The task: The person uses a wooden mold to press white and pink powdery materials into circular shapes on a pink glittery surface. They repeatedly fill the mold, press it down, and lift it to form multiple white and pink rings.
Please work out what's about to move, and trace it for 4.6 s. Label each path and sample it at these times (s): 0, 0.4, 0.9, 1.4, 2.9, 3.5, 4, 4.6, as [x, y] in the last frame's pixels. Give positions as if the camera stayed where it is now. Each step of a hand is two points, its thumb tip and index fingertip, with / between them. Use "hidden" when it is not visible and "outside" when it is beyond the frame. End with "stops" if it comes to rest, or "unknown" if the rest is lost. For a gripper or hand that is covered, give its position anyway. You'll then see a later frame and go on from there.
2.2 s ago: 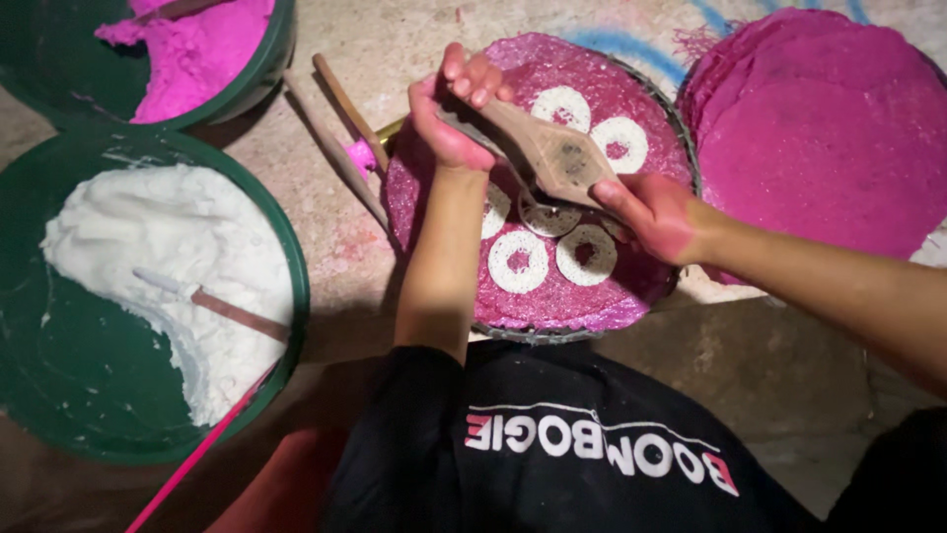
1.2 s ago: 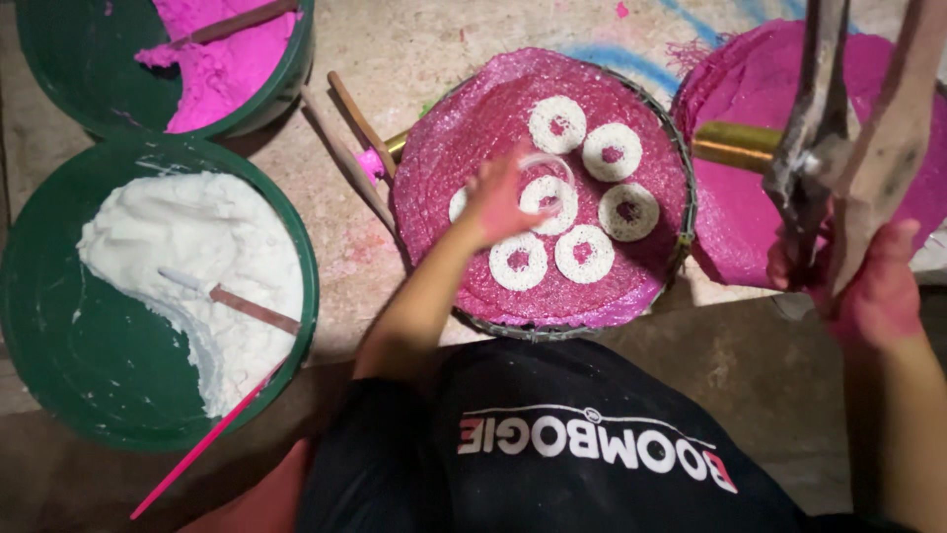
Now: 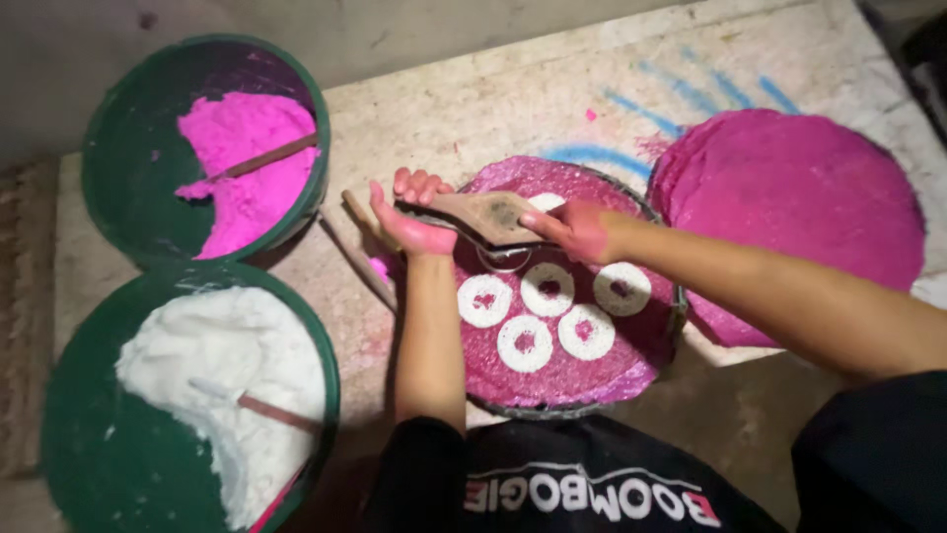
wooden press with brass nozzle for white dough: [500, 219] [487, 209] [492, 202] [521, 170] [690, 226] stops
wooden press with brass nozzle for pink dough: [371, 266] [371, 266] [371, 266] [371, 266] [281, 277] [266, 283] [380, 276] [407, 280]
thin white ring: [505, 247] [505, 247] [505, 247] hidden [349, 404] stops
left hand: [368, 181]/[395, 191] [382, 194]/[396, 203] [378, 167]/[396, 179] [430, 180]/[443, 169] [389, 418]/[334, 376] [335, 420]/[314, 398] [453, 280]/[433, 256] [324, 232]/[361, 234]
right hand: [520, 216]/[536, 234] [512, 209]/[545, 234] [514, 203]/[533, 223] [555, 180]/[572, 205] [309, 276]/[322, 200] [300, 232]/[334, 167] [480, 302]/[461, 247] [506, 252]/[534, 284]

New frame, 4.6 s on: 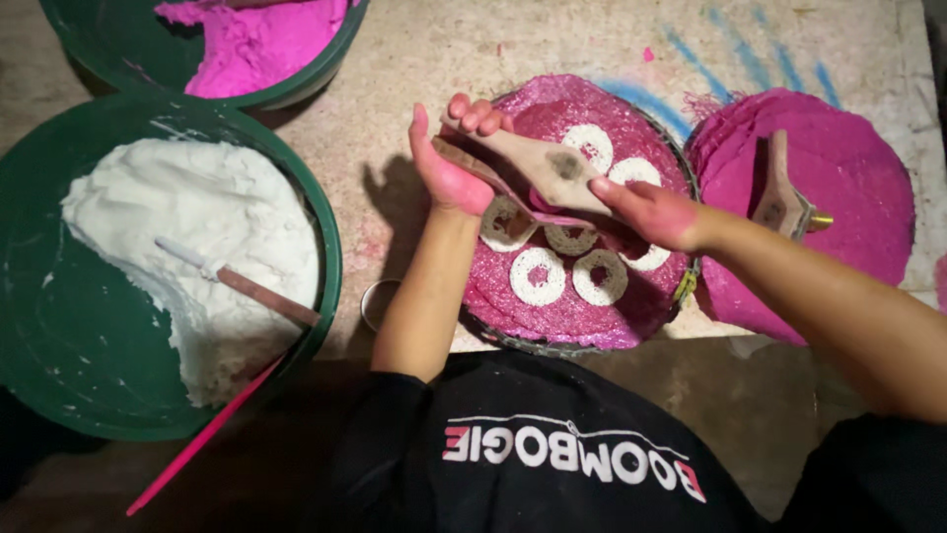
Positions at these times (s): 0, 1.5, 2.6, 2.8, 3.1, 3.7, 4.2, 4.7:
wooden press with brass nozzle for pink dough: [556, 172] [606, 224] [641, 154] [622, 105] [580, 79] [600, 106] [701, 222] outside
left hand: [417, 108]/[455, 121] [456, 148]/[483, 168] [502, 73]/[519, 98] [477, 35]/[496, 58] [450, 36]/[466, 59] [479, 73]/[523, 87] [557, 188]/[546, 136] [538, 518]/[540, 482]
right hand: [598, 182]/[605, 225] [613, 243]/[613, 270] [637, 187]/[636, 210] [624, 156]/[618, 188] [592, 139]/[595, 157] [612, 138]/[614, 168] [640, 204]/[634, 165] outside/[630, 470]

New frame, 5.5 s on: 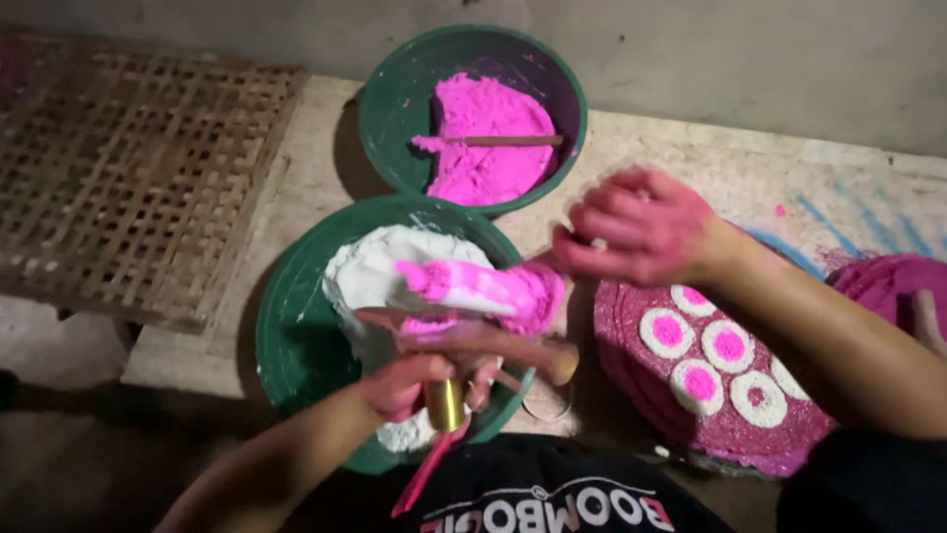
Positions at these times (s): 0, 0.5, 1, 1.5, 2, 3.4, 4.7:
wooden press with brass nozzle for pink dough: [459, 326] [377, 212] [373, 219] [357, 217] [474, 231] [484, 194] [804, 477]
wooden-handled spatula coated in pink dough: [496, 141] [487, 155] [519, 116] [554, 184] [605, 207] [548, 228] [488, 194]
left hand: [445, 370]/[481, 355] [399, 230]/[403, 224] [392, 239]/[395, 232] [383, 235]/[388, 244] [490, 247]/[492, 217] [475, 177]/[469, 137] [757, 476]/[775, 461]
right hand: [575, 240]/[566, 236] [496, 154]/[485, 143] [499, 122]/[479, 115] [542, 188]/[513, 176] [563, 236]/[513, 220] [563, 255]/[553, 217] outside/[940, 497]

